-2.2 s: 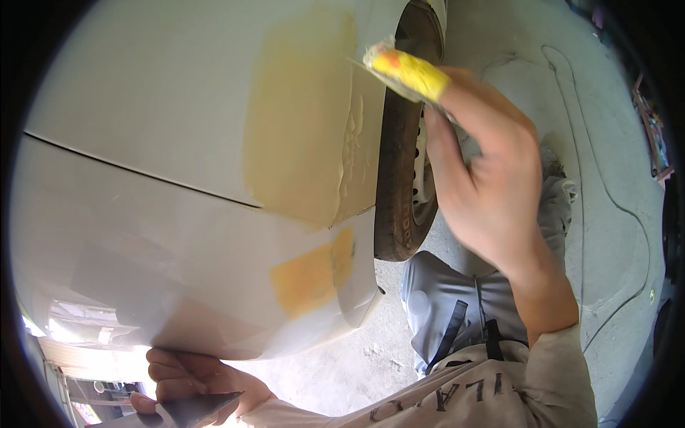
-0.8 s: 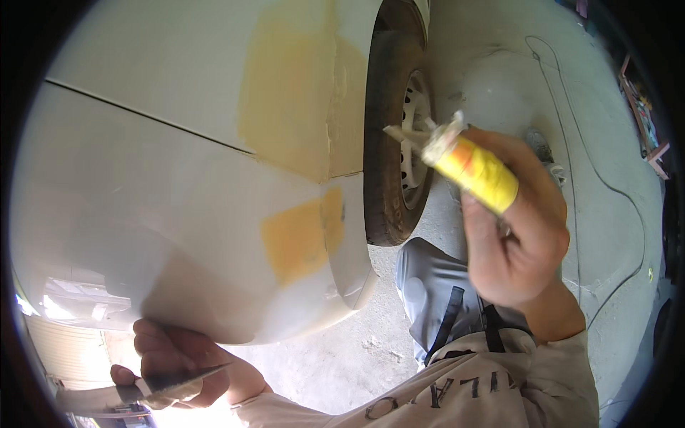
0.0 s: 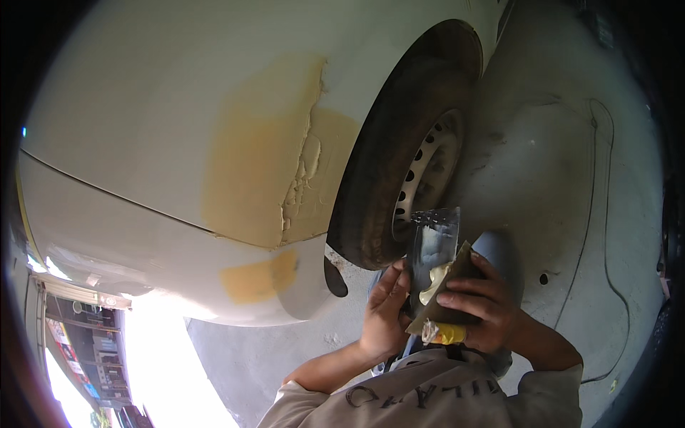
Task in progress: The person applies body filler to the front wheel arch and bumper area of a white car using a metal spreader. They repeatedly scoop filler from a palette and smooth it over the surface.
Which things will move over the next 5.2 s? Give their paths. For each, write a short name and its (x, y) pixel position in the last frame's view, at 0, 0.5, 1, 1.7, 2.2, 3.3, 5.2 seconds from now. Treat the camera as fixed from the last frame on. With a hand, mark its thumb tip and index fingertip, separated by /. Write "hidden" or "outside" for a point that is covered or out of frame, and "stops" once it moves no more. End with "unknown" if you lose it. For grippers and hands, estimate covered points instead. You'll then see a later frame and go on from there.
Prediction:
wide flat metal spreader: (449, 294) (447, 124) (368, 60) (337, 124) (392, 214) (374, 54) (426, 296)
putty knife palette with filler: (433, 257) (408, 289) (406, 292) (412, 295) (412, 306) (402, 293) (409, 255)
left hand: (400, 275)/(412, 258) (382, 292)/(393, 280) (381, 298)/(390, 287) (396, 308)/(390, 291) (388, 295)/(396, 279) (399, 305)/(394, 281) (387, 287)/(396, 270)
right hand: (448, 329)/(433, 325) (448, 144)/(444, 112) (361, 93)/(363, 46) (341, 165)/(321, 130) (398, 267)/(379, 249) (366, 86)/(367, 41) (435, 333)/(409, 321)

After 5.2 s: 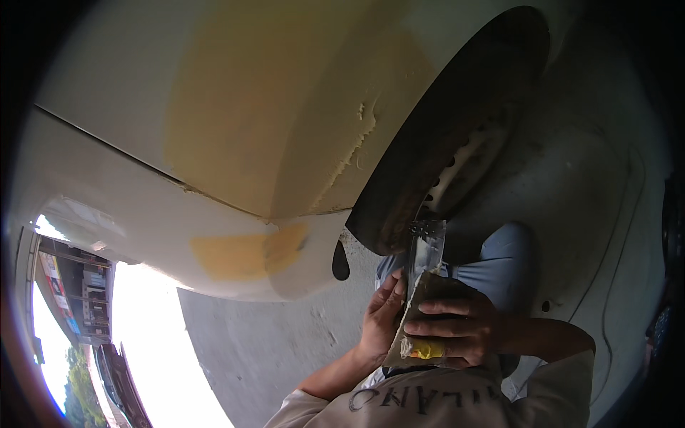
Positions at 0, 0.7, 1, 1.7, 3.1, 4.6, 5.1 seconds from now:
wide flat metal spreader: (433, 316) (480, 145) (405, 174) (396, 157) (480, 178) (485, 184) (431, 102)
putty knife palette with filler: (424, 262) (407, 292) (404, 296) (410, 296) (404, 289) (398, 286) (406, 290)
left hand: (393, 289)/(406, 273) (385, 289)/(396, 278) (383, 294)/(395, 285) (386, 297)/(398, 286) (380, 288)/(390, 272) (379, 286)/(391, 268) (386, 288)/(397, 276)
right hand: (431, 354)/(411, 339) (473, 194)/(471, 150) (399, 226)/(381, 209) (392, 213)/(371, 201) (476, 223)/(464, 206) (480, 219)/(468, 204) (436, 151)/(422, 139)

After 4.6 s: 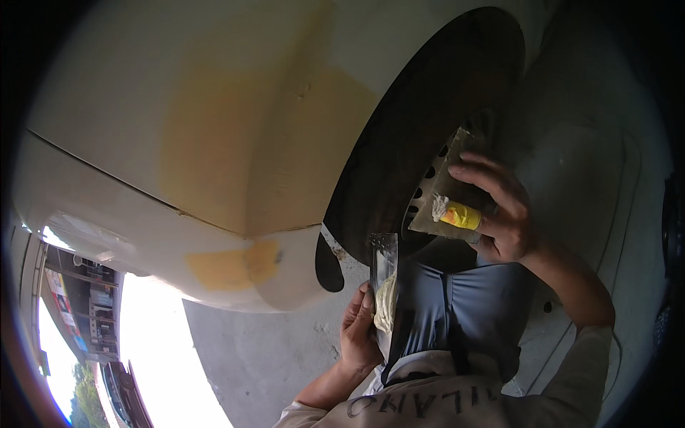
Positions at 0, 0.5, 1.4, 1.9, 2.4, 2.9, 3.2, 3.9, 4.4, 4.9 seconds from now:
wide flat metal spreader: (455, 190) (390, 119) (348, 153) (407, 270) (438, 196) (332, 154) (374, 152) (452, 215) (335, 108) (416, 192)
putty knife palette with filler: (384, 294) (394, 298) (401, 299) (386, 273) (391, 295) (395, 303) (393, 301) (396, 288) (391, 298) (391, 297)
left hand: (365, 294)/(377, 277) (375, 296)/(385, 285) (377, 299)/(387, 287) (370, 295)/(383, 281) (368, 296)/(379, 281) (369, 302)/(379, 291) (369, 301)/(379, 288) (375, 289)/(386, 274) (375, 297)/(385, 283) (369, 294)/(383, 280)
right hand: (455, 224)/(439, 211) (402, 164)/(382, 155) (354, 206)/(337, 195) (414, 309)/(397, 305) (437, 229)/(421, 220) (349, 208)/(334, 189) (375, 200)/(363, 187) (449, 248)/(437, 232) (345, 176)/(324, 155) (414, 247)/(400, 234)

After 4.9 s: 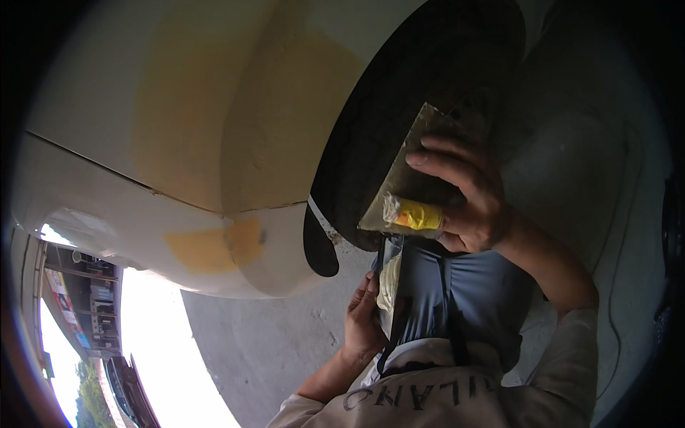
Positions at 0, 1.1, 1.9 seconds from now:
wide flat metal spreader: (415, 173) (411, 87) (495, 230)
putty knife palette with filler: (390, 281) (387, 282) (472, 260)
left hand: (368, 279)/(382, 264) (369, 277)/(382, 267) (457, 248)/(463, 237)
right hand: (414, 230)/(399, 217) (429, 127)/(405, 116) (507, 221)/(504, 207)

